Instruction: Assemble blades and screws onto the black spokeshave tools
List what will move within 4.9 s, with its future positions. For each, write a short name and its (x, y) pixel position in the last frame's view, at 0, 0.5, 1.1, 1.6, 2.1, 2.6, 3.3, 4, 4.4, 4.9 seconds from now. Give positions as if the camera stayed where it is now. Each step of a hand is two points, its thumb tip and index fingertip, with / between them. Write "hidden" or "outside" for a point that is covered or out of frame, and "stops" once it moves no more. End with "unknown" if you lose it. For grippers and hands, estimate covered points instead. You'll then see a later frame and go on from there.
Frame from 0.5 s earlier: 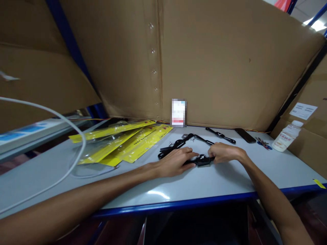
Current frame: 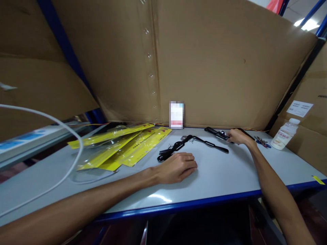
black spokeshave body: (209, 144) (209, 144) (213, 153) (196, 163) (194, 165) (194, 164) (195, 163) (199, 164) stops
black spokeshave body: (178, 146) (178, 146) (178, 146) (174, 144) (177, 152) (193, 145) stops
flat steel blade: (184, 137) (184, 137) (184, 137) (184, 137) (184, 137) (184, 137) (197, 139) (203, 154) stops
left hand: (196, 167)/(194, 171) (196, 168)/(194, 172) (196, 166)/(200, 162) (197, 169)/(195, 164) (198, 167)/(195, 164) (198, 167)/(195, 164) (196, 166)/(189, 166) (194, 168)/(185, 170) stops
right hand: (229, 142)/(231, 143) (224, 139)/(225, 138) (229, 157)/(224, 155) (192, 142)/(183, 139) (194, 147)/(189, 151) (194, 136)/(195, 134) (195, 142)/(201, 139) (202, 149)/(201, 148) (203, 147)/(197, 148) (202, 148)/(204, 151)

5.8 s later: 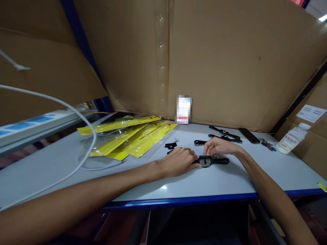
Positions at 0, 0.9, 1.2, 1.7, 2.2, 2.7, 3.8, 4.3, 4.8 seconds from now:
small black cap plate: (171, 146) (171, 146) (171, 146) (182, 144) (210, 149) (206, 162) (205, 164) (205, 164) hidden
small silver screw: (176, 141) (176, 141) (176, 141) (181, 141) hidden hidden (209, 159) (206, 158) hidden
right hand: (208, 155)/(206, 156) (215, 146)/(215, 147) (188, 142)/(186, 142) (181, 144)/(180, 142) (208, 147)/(207, 146) (203, 160)/(200, 163) (209, 157)/(210, 155) (211, 158)/(205, 160) (208, 159)/(202, 162)

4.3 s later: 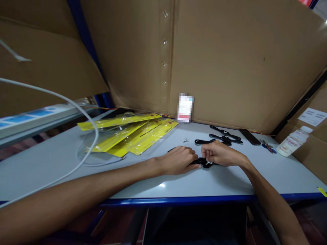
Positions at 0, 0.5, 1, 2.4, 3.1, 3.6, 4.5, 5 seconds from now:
right hand: (211, 158)/(205, 160) (208, 159)/(202, 162) (205, 160)/(201, 163) (210, 162)/(206, 167) (210, 162)/(207, 167) (210, 160)/(208, 166) (208, 162)/(204, 164) (209, 161)/(205, 165)

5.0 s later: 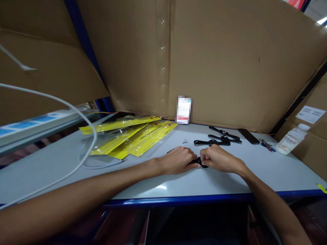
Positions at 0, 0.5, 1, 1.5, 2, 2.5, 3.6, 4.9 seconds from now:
right hand: (209, 161)/(204, 165) (210, 161)/(205, 166) (205, 163)/(209, 166) (207, 160)/(203, 164) (209, 164)/(207, 168) (205, 158)/(209, 164) (205, 159)/(211, 165) (211, 164)/(208, 167)

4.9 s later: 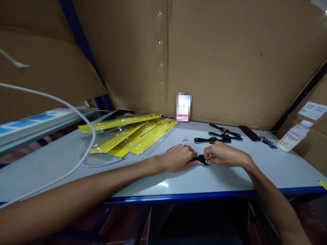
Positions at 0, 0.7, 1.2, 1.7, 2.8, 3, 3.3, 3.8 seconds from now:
left hand: (199, 162)/(190, 162) (202, 164)/(198, 158) (201, 163)/(197, 157) (202, 163)/(201, 156) (202, 164)/(199, 158) stops
right hand: (211, 161)/(209, 164) (206, 157)/(207, 162) (204, 157)/(202, 160) (209, 154)/(202, 159) (208, 156)/(202, 160) (207, 160)/(204, 166) (205, 158)/(200, 162) (204, 159)/(205, 162)

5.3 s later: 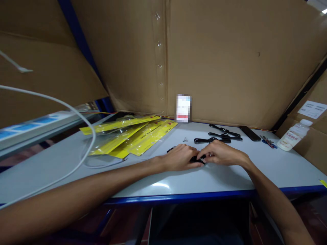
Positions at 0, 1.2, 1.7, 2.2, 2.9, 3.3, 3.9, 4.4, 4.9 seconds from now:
left hand: (202, 164)/(197, 161) (202, 164)/(197, 161) (202, 165)/(198, 160) (202, 164)/(198, 160) (201, 164)/(197, 160) (202, 164)/(198, 160) (202, 164)/(200, 159) (201, 164)/(200, 159) (200, 162)/(201, 155)
right hand: (206, 160)/(197, 162) (201, 161)/(203, 167) (202, 158)/(207, 164) (201, 161)/(203, 167) (203, 159)/(201, 165) (205, 160)/(199, 163) (203, 160)/(205, 162) (203, 160)/(206, 162) (206, 159)/(209, 160)

